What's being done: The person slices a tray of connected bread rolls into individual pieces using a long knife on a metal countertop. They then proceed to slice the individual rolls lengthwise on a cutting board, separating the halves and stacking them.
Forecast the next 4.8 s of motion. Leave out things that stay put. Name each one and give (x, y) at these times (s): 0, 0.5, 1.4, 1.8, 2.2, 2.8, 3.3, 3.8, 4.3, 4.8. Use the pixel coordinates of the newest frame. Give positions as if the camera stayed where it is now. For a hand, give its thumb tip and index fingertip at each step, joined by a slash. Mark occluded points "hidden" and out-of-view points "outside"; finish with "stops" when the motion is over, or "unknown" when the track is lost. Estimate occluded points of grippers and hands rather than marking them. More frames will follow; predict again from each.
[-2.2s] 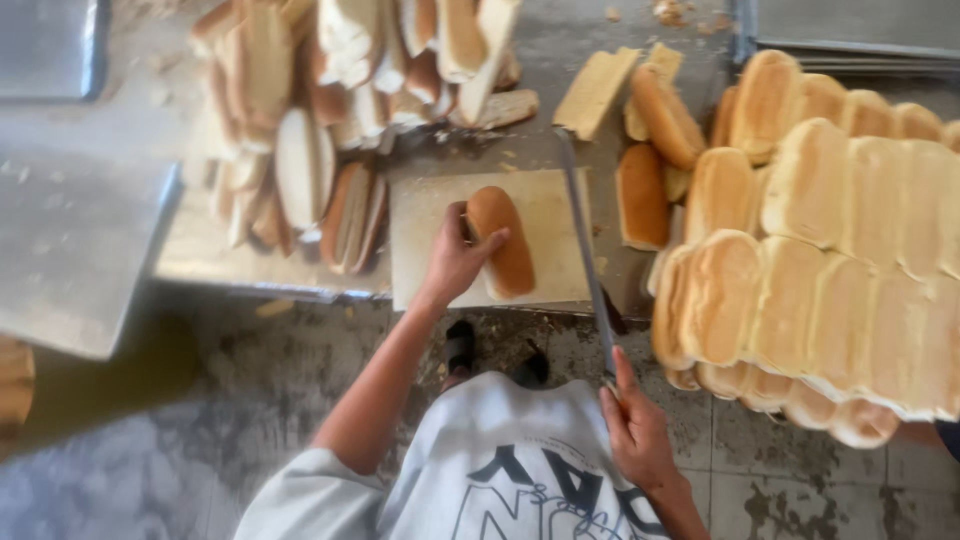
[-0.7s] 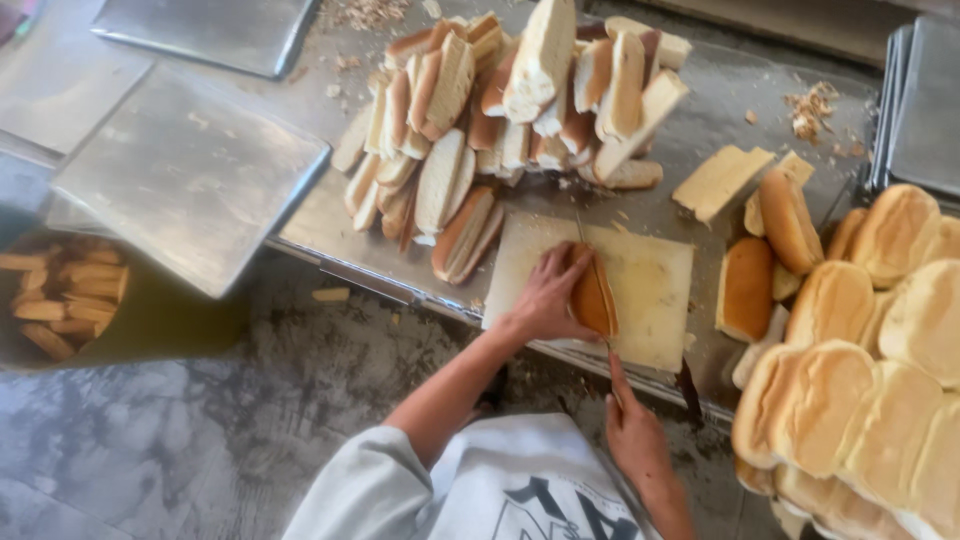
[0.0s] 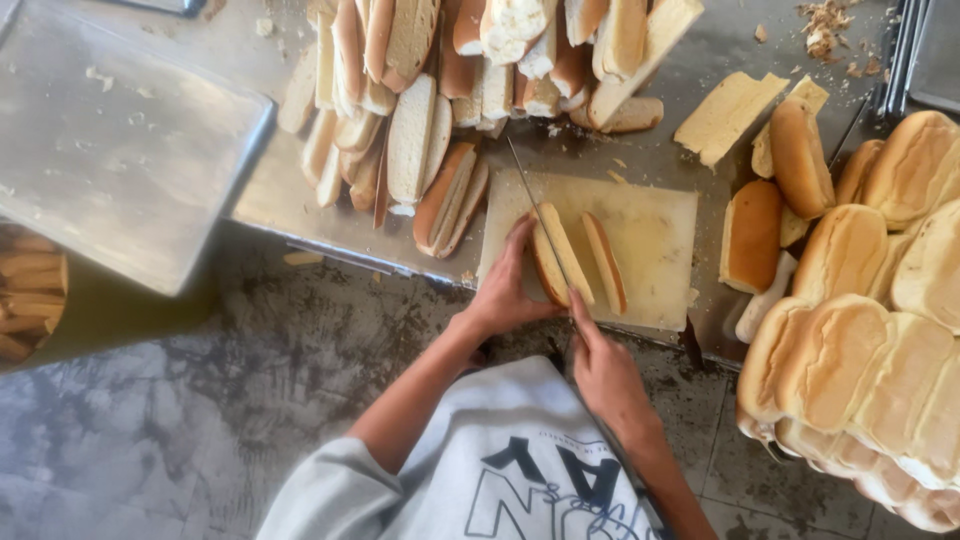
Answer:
long bread knife: (552, 252) (571, 291) (792, 258) (815, 305) (907, 363) (635, 317) (595, 251) (612, 292) (617, 321) (559, 258)
golden bread roll: (559, 255) (569, 267) outside (425, 27) stops
brown bread roll: (751, 235) (751, 235) (751, 235) (751, 235) (763, 239) (586, 251) (586, 255) (591, 253) (580, 251) (563, 259)
left hand: (565, 311)/(530, 215) (571, 321)/(582, 234) (456, 67)/outside (666, 202)/(655, 175) (797, 223)/(751, 189) (599, 281)/(564, 207) (598, 301)/(572, 206) (601, 302)/(572, 206) (592, 301)/(567, 199) (569, 311)/(535, 218)
right hand: (576, 348)/(580, 297) (595, 380)/(599, 332) (700, 391)/(747, 355) (712, 420)/(763, 392) (762, 460)/(829, 444) (659, 440)/(667, 385) (612, 354)/(622, 304) (626, 388)/(634, 340) (641, 418)/(646, 369) (587, 363)/(593, 311)

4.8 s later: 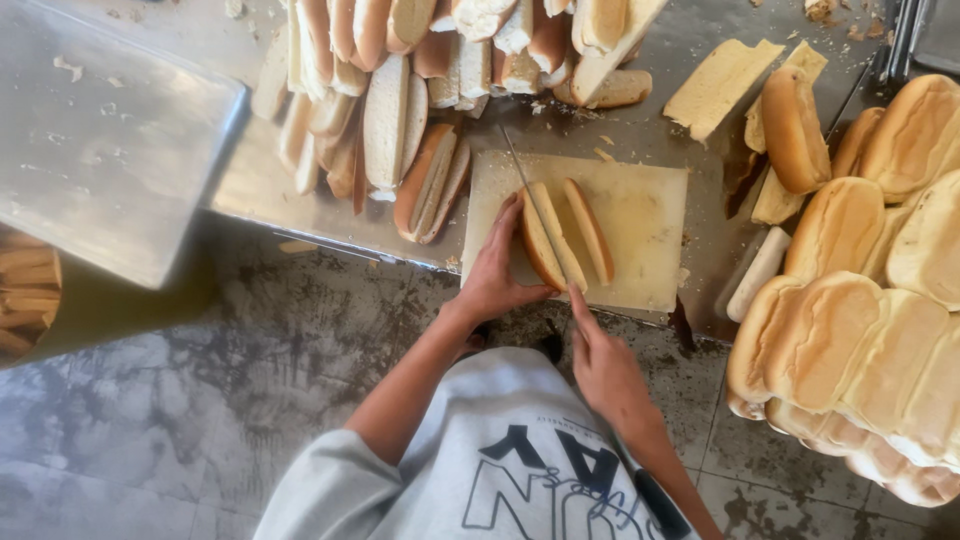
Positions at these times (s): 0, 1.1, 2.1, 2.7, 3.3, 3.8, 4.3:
long bread knife: (546, 237) (674, 284) (885, 319) (923, 295) (637, 279) (620, 258) (614, 255)
brown bread roll: (550, 239) (586, 244) (384, 2) stops
golden bread roll: (795, 127) (795, 127) (795, 127) (714, 162) (589, 235) (606, 235) (608, 235)
left hand: (556, 291)/(519, 197) (556, 257)/(587, 220) (791, 178)/(766, 165) (706, 200)/(683, 165) (593, 242)/(561, 222) (608, 283)/(595, 178) (612, 285)/(593, 180)
right hand: (575, 343)/(581, 291) (669, 368)/(711, 331) (745, 425)/(811, 404) (801, 428)/(869, 400) (652, 402)/(666, 349) (626, 365)/(640, 312) (623, 359)/(636, 309)

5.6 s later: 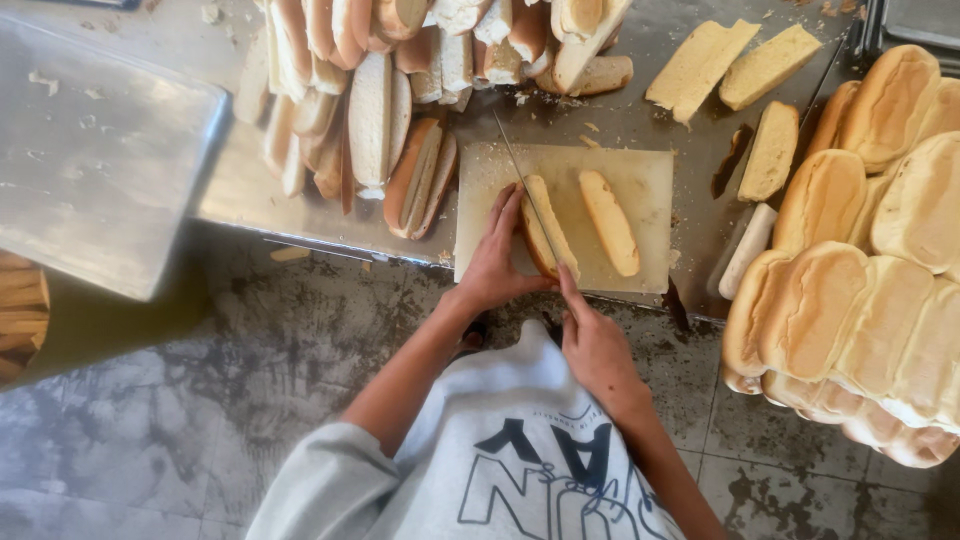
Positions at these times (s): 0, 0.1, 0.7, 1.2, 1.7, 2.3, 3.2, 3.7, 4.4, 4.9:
long bread knife: (538, 222) (547, 237) (582, 301) (837, 325) outside outside (733, 161) (630, 303) (636, 337) (591, 271)
golden bread roll: (547, 229) (552, 234) (554, 231) (687, 167) outside outside outside outside hidden hidden
row of connected bread rolls: (873, 333) (873, 333) (873, 333) (873, 333) (873, 333) (947, 348) (578, 238) (553, 224) stops
left hand: (558, 288)/(518, 183) (558, 289)/(521, 181) (547, 287)/(561, 198) (666, 194)/(676, 152) (723, 269)/(798, 182) (819, 342)/(894, 264) (499, 244)/(496, 218) (592, 278)/(581, 194) (588, 291)/(588, 193) (567, 290)/(563, 198)
right hand: (565, 324)/(568, 271) (572, 342)/(577, 286) (613, 410)/(613, 361) (737, 449)/(776, 423) outside outside (702, 285)/(707, 260) (627, 409)/(647, 364) (626, 440)/(647, 398) (587, 370)/(606, 322)

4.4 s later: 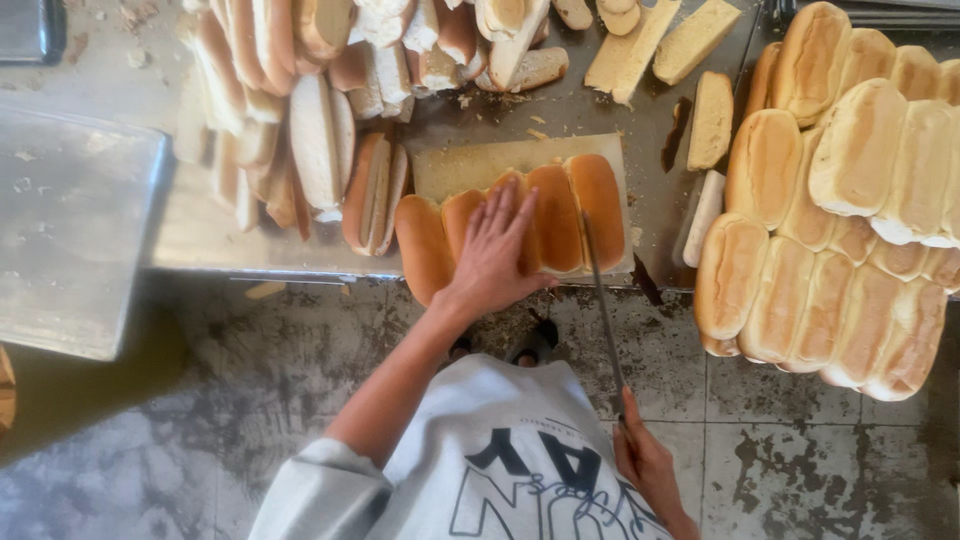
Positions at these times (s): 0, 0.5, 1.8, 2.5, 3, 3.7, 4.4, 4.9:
long bread knife: (606, 322) (550, 264) (542, 209) (536, 276) (522, 256) (561, 265) (541, 272) (542, 272)
golden-brown bread roll: hidden hidden (471, 227) (490, 244) (483, 242) (498, 229) stops
golden-brown bread roll: hidden hidden (527, 222) (563, 196) stops
left hand: (548, 284)/(533, 188) (528, 286)/(510, 196) (534, 282)/(502, 192) (502, 258)/(461, 196) (504, 254)/(456, 193) (511, 266)/(472, 191) (521, 273)/(475, 181) (525, 273)/(472, 182)
right hand: (609, 425)/(622, 381) (559, 362)/(571, 312) (569, 317)/(573, 266) (567, 388)/(568, 338) (551, 358)/(554, 309) (600, 376)/(599, 329) (570, 353)/(566, 301) (572, 358)/(569, 306)

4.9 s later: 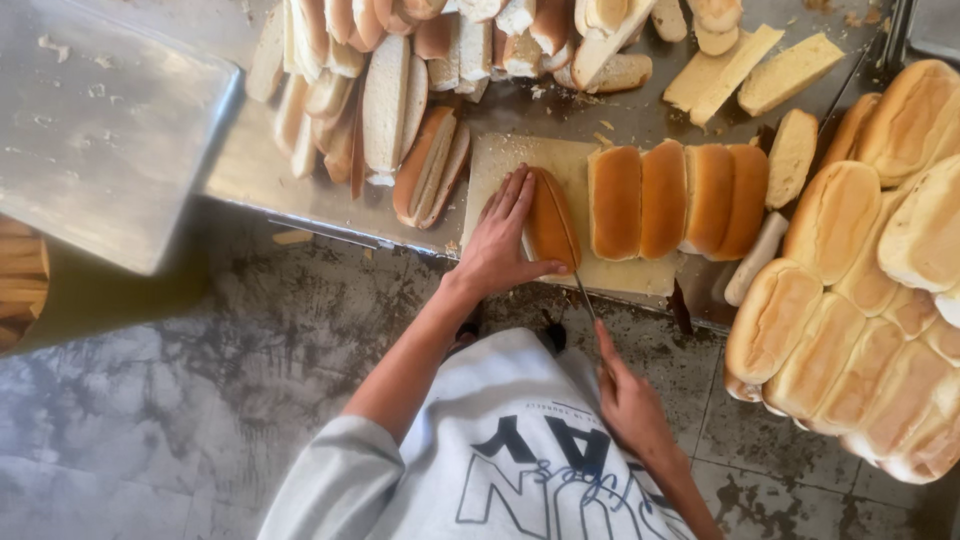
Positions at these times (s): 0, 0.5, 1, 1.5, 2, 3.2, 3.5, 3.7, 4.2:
long bread knife: (576, 273) (583, 302) (515, 221) (531, 243) (661, 319) (655, 249) (657, 258) (637, 262) (611, 296)
golden-brown bread roll: (550, 220) (535, 226) (519, 228) (528, 228) (565, 240) (677, 46) stops
golden-brown bread roll: (615, 201) (615, 201) (615, 201) (615, 201) (615, 201) (571, 205) (530, 211) (564, 222) (585, 225)
left hand: (561, 271)/(528, 170) (542, 277)/(510, 178) (527, 282)/(487, 187) (532, 285)/(538, 200) (538, 244)/(574, 218) (584, 204)/(534, 154) (520, 235)/(479, 212) (572, 270)/(534, 265) (585, 277)/(576, 172)
right hand: (591, 363)/(598, 312) (609, 404)/(612, 360) (546, 326)/(550, 272) (560, 339)/(560, 290) (667, 434)/(686, 397) (655, 379)/(679, 331) (642, 384)/(671, 337) (629, 386)/(652, 338) (618, 408)/(630, 358)

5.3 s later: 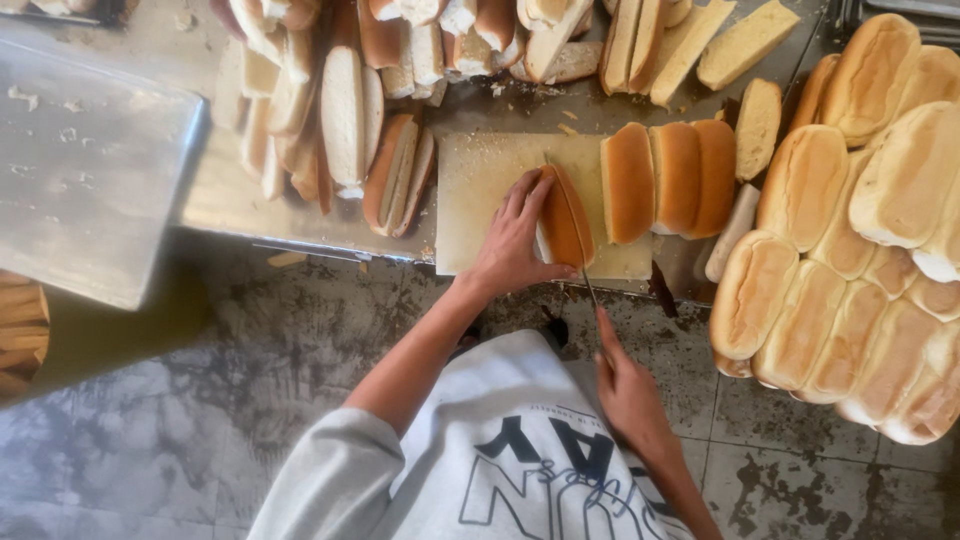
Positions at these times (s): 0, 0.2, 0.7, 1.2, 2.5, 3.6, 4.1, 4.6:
long bread knife: (582, 267) (574, 237) (560, 273) (563, 293) (781, 266) (548, 210) (554, 227) (551, 221)
golden-brown bread roll: (564, 219) (562, 221) (535, 226) (536, 232) (667, 14) (611, 34) stops
golden-brown bread roll: (627, 183) (627, 183) (627, 183) (627, 183) (627, 183) (537, 215) (542, 216) (539, 208)
left hand: (570, 275)/(546, 173) (566, 272)/(549, 171) (542, 281)/(508, 191) (546, 290)/(546, 194) (669, 86)/(632, 23) (551, 266)/(514, 170) stops
right hand: (591, 350)/(601, 303) (586, 338)/(596, 289) (584, 385)/(588, 335) (580, 384)/(584, 334) (730, 396)/(768, 360) (568, 320)/(576, 268) (571, 326)/(579, 276) (566, 319)/(573, 272)

